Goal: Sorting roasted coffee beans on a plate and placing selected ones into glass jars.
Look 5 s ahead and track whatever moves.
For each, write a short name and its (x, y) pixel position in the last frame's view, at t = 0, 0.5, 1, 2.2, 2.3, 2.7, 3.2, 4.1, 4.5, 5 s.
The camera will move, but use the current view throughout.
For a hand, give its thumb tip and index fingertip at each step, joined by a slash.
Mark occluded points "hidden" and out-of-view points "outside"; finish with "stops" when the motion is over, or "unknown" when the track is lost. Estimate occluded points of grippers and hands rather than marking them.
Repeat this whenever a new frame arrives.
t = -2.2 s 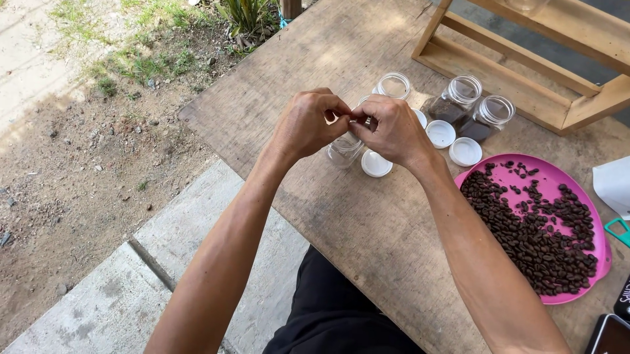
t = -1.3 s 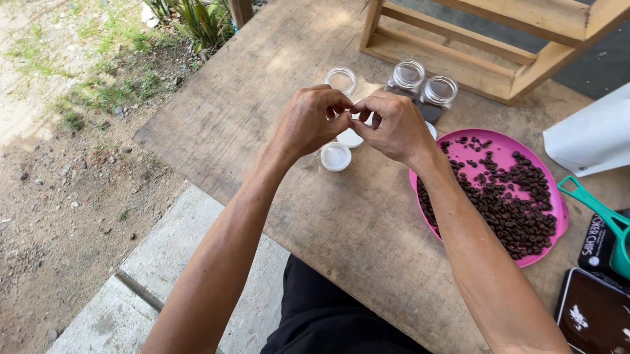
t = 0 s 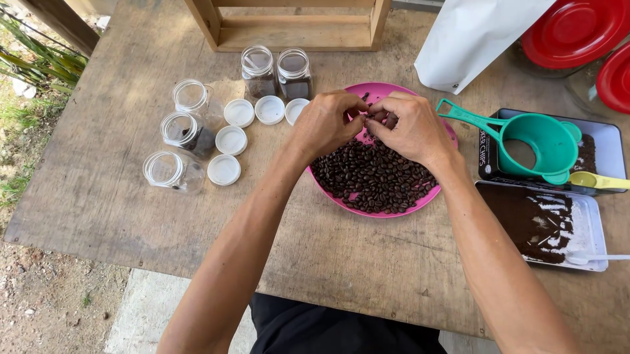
pinch of roasted coffee beans: hidden hidden hidden hidden hidden (361, 153) (365, 141) (370, 91) (308, 97) (210, 109)
left hand: (363, 117)/(366, 113) (360, 150)/(358, 148) (360, 158)/(357, 154) (353, 156)/(349, 152) (352, 154)/(353, 150) (357, 155)/(360, 150) (357, 140)/(355, 137) (359, 96)/(360, 91) (307, 102)/(304, 98) (212, 114)/(208, 112)
right hand: (365, 122)/(367, 114) (366, 155)/(366, 153) (369, 158)/(368, 153) (369, 157)/(370, 153) (368, 155)/(370, 154) (365, 155)/(370, 155) (373, 142)/(381, 143) (381, 97)/(391, 96) (310, 103)/(324, 105) (216, 118)/(226, 114)

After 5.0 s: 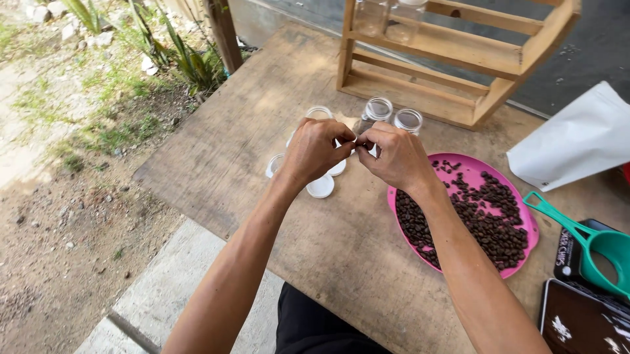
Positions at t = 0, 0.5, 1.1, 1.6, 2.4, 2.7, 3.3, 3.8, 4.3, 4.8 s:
pinch of roasted coffee beans: (355, 142) (293, 140) (278, 154) hidden hidden hidden hidden hidden hidden hidden
left hand: (355, 146)/(353, 143) (291, 144)/(292, 140) (274, 154)/(276, 143) (290, 146)/(286, 149) (399, 151)/(400, 145) (443, 163)/(443, 156) (482, 176)/(482, 172) (484, 202)/(486, 199) (471, 217)/(473, 211) (474, 218)/(474, 212)
right hand: (357, 149)/(364, 149) (294, 146)/(298, 143) (279, 149)/(280, 144) (296, 154)/(306, 153) (401, 162)/(403, 147) (451, 169)/(455, 156) (494, 189)/(500, 177) (495, 209)/(496, 198) (479, 217)/(478, 211) (481, 222)/(481, 211)

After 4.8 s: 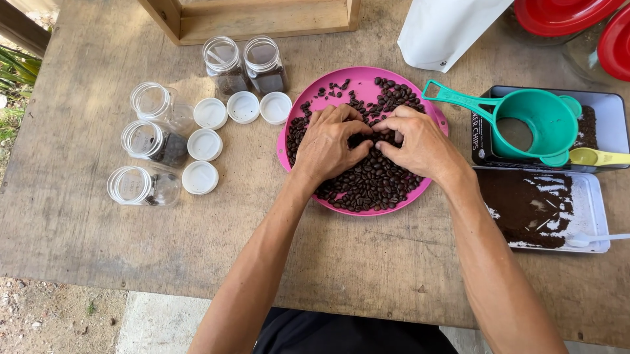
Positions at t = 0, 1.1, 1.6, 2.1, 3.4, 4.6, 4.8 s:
pinch of roasted coffee beans: hidden hidden hidden hidden hidden (373, 130) (379, 116)
left hand: (369, 142)/(368, 135) (368, 144)/(372, 135) (369, 143)/(364, 140) (372, 143)/(375, 130) (365, 143)/(364, 141) (367, 136)/(361, 133) (365, 123)/(359, 119)
right hand: (380, 143)/(376, 129) (384, 135)/(380, 127) (387, 149)/(385, 135) (382, 144)/(380, 138) (377, 142)/(373, 138) (383, 132)/(380, 127) (394, 115)/(390, 108)

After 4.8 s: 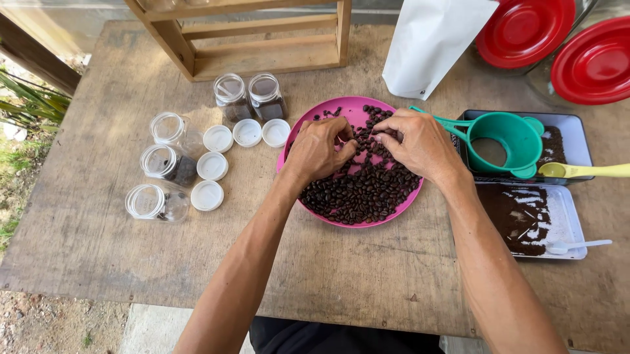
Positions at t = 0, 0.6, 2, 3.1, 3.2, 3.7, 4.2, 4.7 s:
pinch of roasted coffee beans: (366, 138) (360, 113) (139, 165) (123, 211) (124, 213) hidden hidden hidden
left hand: (355, 144)/(349, 141) (332, 115)/(325, 119) (139, 170)/(143, 167) (119, 198)/(117, 194) (118, 197)/(117, 194) (137, 175)/(136, 175) (235, 150)/(234, 142) (295, 162)/(296, 155)
right hand: (379, 137)/(376, 131) (373, 117)/(366, 108) (155, 166)/(151, 167) (123, 200)/(123, 198) (122, 200)/(126, 197) (153, 185)/(144, 176) (247, 161)/(242, 148) (303, 164)/(299, 153)

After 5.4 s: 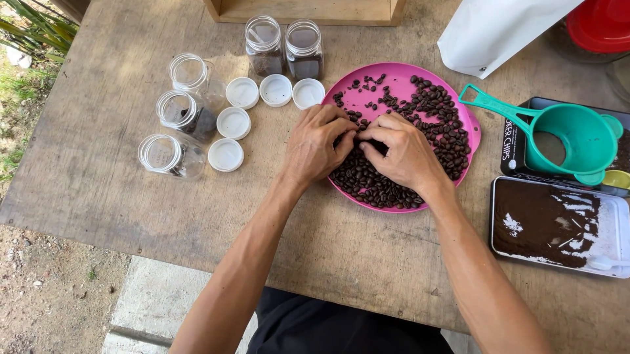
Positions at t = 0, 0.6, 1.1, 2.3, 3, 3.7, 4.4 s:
pinch of roasted coffee beans: hidden hidden hidden (372, 147) (376, 148) (382, 121) (361, 87)
left hand: (354, 131)/(354, 130) (365, 172)/(359, 153) (361, 156)/(360, 149) (366, 148)/(368, 141) (373, 149)/(369, 145) (369, 119)/(366, 117) (347, 92)/(347, 87)
right hand: (361, 143)/(361, 139) (368, 163)/(368, 155) (368, 155)/(368, 149) (381, 151)/(375, 144) (381, 150)/(380, 146) (393, 128)/(393, 122) (379, 102)/(378, 95)

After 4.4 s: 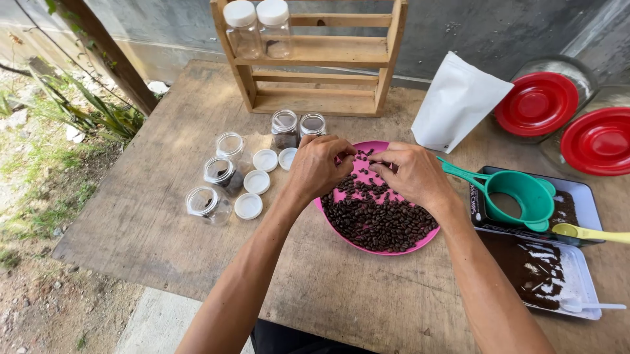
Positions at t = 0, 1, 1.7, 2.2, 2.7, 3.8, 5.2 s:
pinch of roasted coffee beans: (362, 157) (234, 167) (192, 180) (191, 181) hidden hidden hidden
left hand: (353, 160)/(353, 157) (232, 167)/(231, 165) (188, 182)/(189, 180) (189, 182)/(189, 177) (205, 174)/(202, 179) (367, 156)/(364, 154) (410, 212)/(407, 201)
right hand: (374, 167)/(374, 163) (241, 171)/(240, 166) (198, 183)/(198, 178) (195, 187)/(196, 181) (206, 180)/(209, 176) (362, 163)/(365, 152) (412, 200)/(410, 195)

